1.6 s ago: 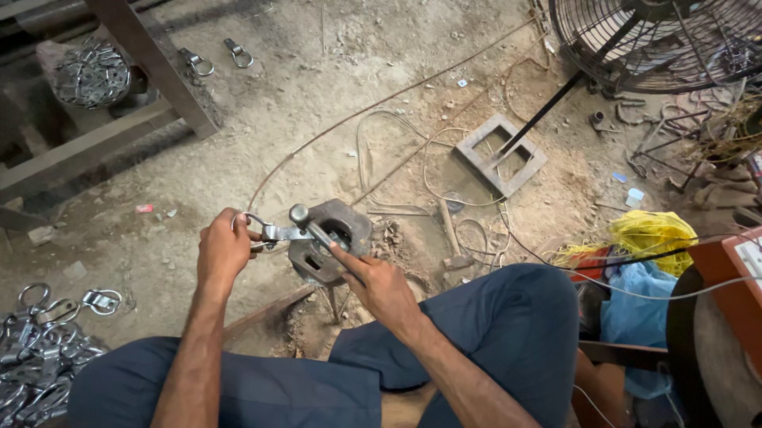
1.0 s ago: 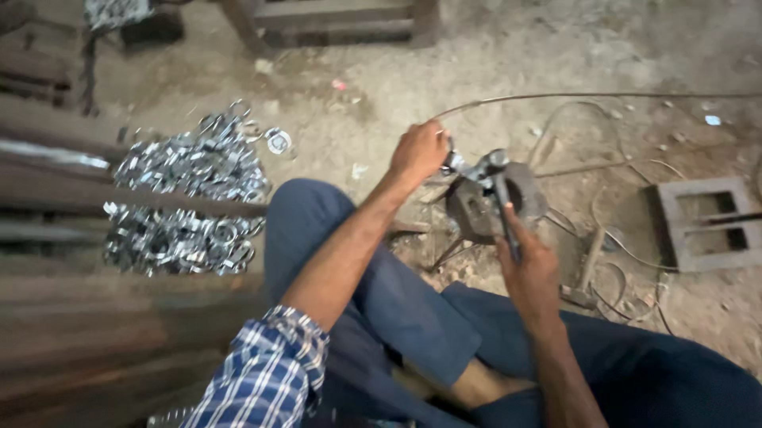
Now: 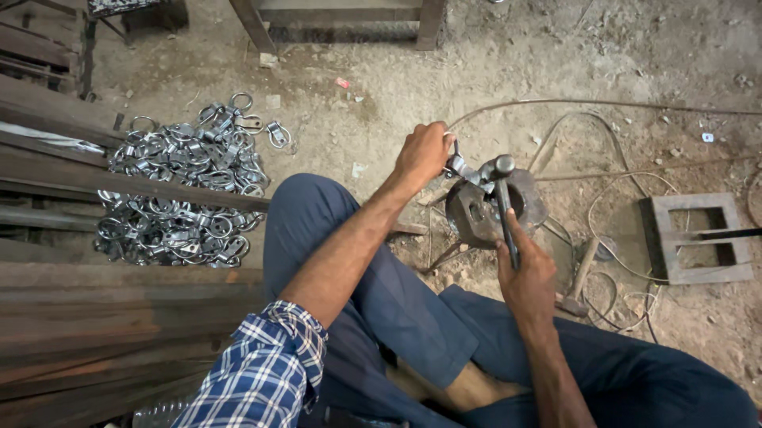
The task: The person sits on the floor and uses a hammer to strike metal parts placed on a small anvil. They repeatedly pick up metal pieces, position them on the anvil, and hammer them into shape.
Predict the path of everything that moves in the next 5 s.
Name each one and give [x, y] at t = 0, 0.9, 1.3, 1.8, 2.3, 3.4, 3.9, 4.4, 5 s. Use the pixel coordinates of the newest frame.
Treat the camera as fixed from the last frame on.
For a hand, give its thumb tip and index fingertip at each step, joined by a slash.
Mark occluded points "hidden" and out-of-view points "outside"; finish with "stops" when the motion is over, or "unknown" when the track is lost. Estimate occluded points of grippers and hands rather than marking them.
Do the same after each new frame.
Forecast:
small hammer with dark metal handle: [504, 202] [508, 204] [502, 201] [497, 198] [496, 193] [505, 197] [505, 198] [496, 188] [491, 196]
shiny metal ring with flat strap: [457, 164] [446, 166] [444, 159] stops

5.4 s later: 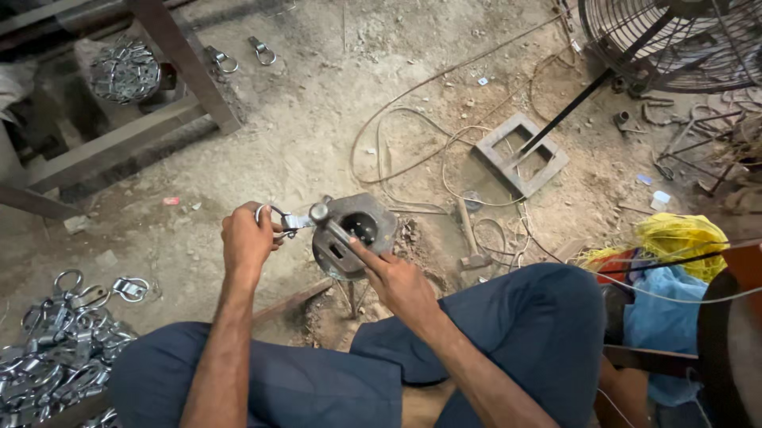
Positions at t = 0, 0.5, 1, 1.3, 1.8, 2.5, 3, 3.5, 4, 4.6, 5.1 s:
small hammer with dark metal handle: [338, 231] [349, 222] [345, 229] [350, 230] [368, 214] [386, 207] [418, 231] [432, 248] [447, 210] [459, 176] [445, 195]
shiny metal ring with flat strap: [287, 221] [289, 221] [289, 217] [290, 216] [289, 219] [298, 214] [281, 225] [296, 217] [292, 213] [302, 214] [294, 215]
right hand: [366, 272]/[353, 238] [373, 268]/[363, 236] [373, 272]/[362, 237] [378, 272]/[364, 237] [381, 257]/[373, 221] [393, 244]/[395, 207] [417, 256]/[430, 236] [432, 268]/[435, 249] [444, 228]/[448, 205] [450, 190]/[453, 170] [442, 216]/[444, 193]

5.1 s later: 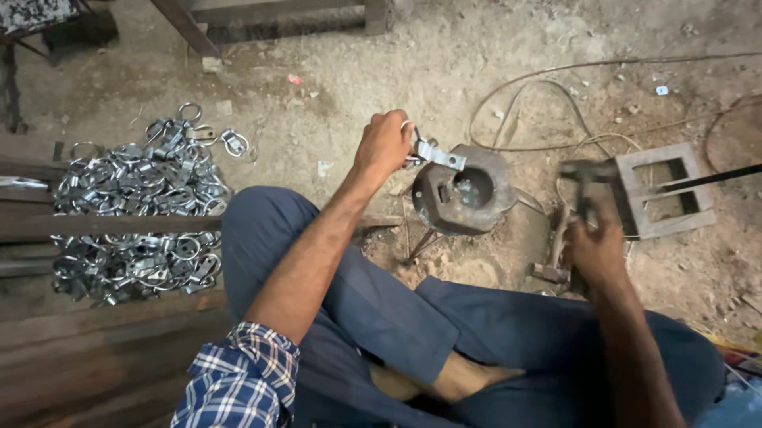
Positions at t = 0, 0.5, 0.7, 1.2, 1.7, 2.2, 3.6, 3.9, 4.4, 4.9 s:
small hammer with dark metal handle: [585, 202] [540, 228] [580, 243] [545, 231] [471, 183] stops
left hand: [413, 125]/[405, 133] [412, 129]/[403, 132] [409, 133]/[402, 138] [421, 131]/[416, 134] [423, 129]/[422, 133] [413, 131]/[417, 129] [411, 130]/[410, 130] [410, 132]/[409, 132] [405, 130]/[408, 135] [419, 126]/[412, 124]
right hand: [570, 222]/[581, 199] [554, 251]/[560, 232] [571, 250]/[575, 243] [531, 255]/[550, 236] [476, 245]/[484, 204] [468, 245]/[473, 205] [466, 245]/[482, 199] [467, 246]/[480, 203] [470, 244]/[487, 201] [469, 239]/[479, 196]

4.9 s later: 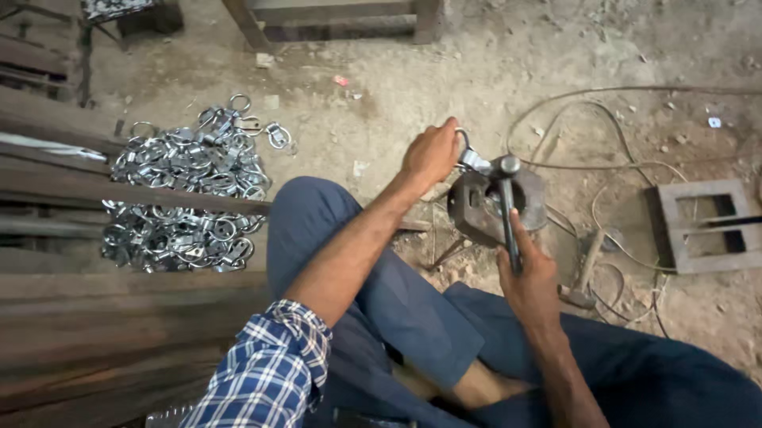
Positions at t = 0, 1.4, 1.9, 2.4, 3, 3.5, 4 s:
small hammer with dark metal handle: [507, 201] [507, 190] [525, 190] [548, 181] [529, 192] [539, 200] [607, 253]
right hand: [501, 251]/[516, 209] [506, 235]/[516, 200] [516, 238]/[530, 199] [528, 232]/[554, 195] [518, 240]/[534, 202] [531, 249]/[551, 214] [590, 262]/[608, 251]

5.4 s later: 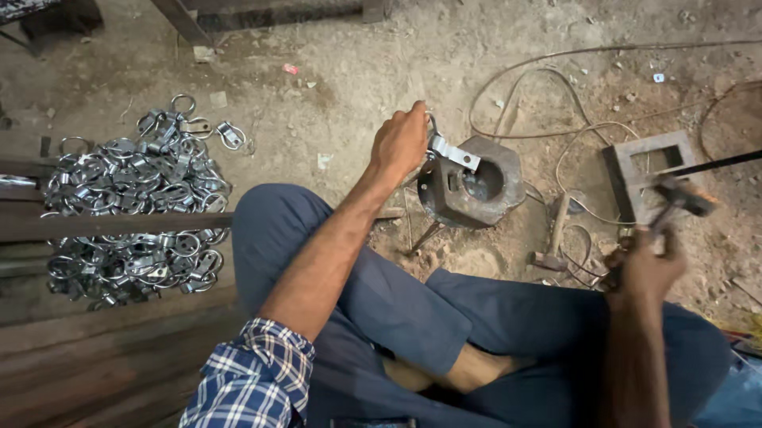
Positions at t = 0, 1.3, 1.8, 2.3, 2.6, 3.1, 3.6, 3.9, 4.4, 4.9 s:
small hammer with dark metal handle: [661, 221] [563, 240] [560, 236] [565, 240] [554, 232] [544, 236] [518, 241] [528, 244] [512, 233] [530, 221]
shiny metal ring with flat strap: [437, 144] [436, 142] [438, 140] [441, 138] [440, 138] [437, 108] [388, 140] [419, 158] [427, 152] [430, 155]
hexagonal steel anvil block: [472, 182] [472, 182] [472, 182] [472, 182] [472, 182] [472, 182] [472, 182] [462, 196] [469, 193] [475, 197]
left hand: [425, 119]/[420, 116] [427, 117]/[419, 117] [426, 115]/[419, 114] [428, 113]/[420, 113] [426, 113]/[420, 114] [414, 109]/[416, 113] [422, 146]/[397, 132] [445, 181]/[427, 153] [451, 175]/[430, 184] [449, 177]/[428, 184]
right hand: [631, 229]/[643, 220] [574, 265]/[566, 246] [567, 261]/[571, 237] [538, 266]/[558, 247] [542, 261]/[557, 240] [535, 251]/[533, 249] [524, 249]/[513, 250] [529, 247]/[527, 255] [506, 220]/[503, 222] [506, 225]/[517, 222]

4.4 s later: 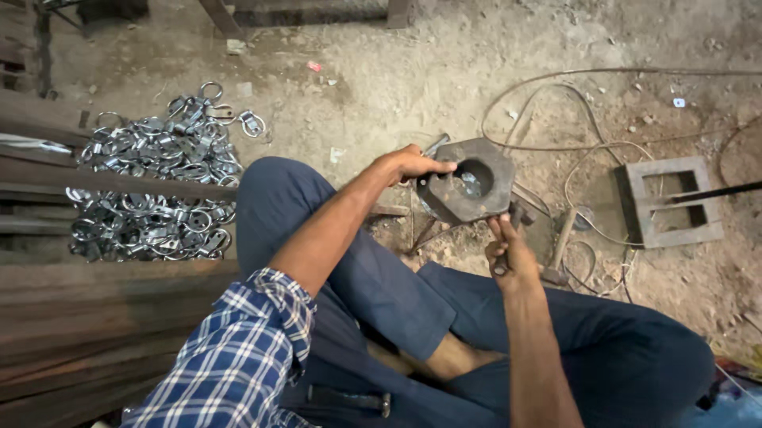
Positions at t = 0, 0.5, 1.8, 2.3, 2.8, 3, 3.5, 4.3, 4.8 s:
small hammer with dark metal handle: [510, 233] [526, 218] [506, 232] [505, 236] [495, 248] [496, 246] [499, 249] [511, 194] [520, 176]
left hand: [454, 169]/[434, 178] [452, 171]/[432, 178] [456, 150]/[451, 169] [459, 158]/[446, 169] [458, 164]/[449, 176] [461, 164]/[451, 176] [465, 173]/[436, 180] [461, 166]/[443, 183] [457, 167]/[430, 192]
right hand: [505, 220]/[501, 222] [502, 220]/[514, 219] [503, 195]/[504, 205] [502, 202]/[503, 210] [492, 205]/[490, 217] [494, 203]/[493, 206] [490, 206]/[495, 214] [476, 208]/[486, 207] [482, 206]/[496, 197]

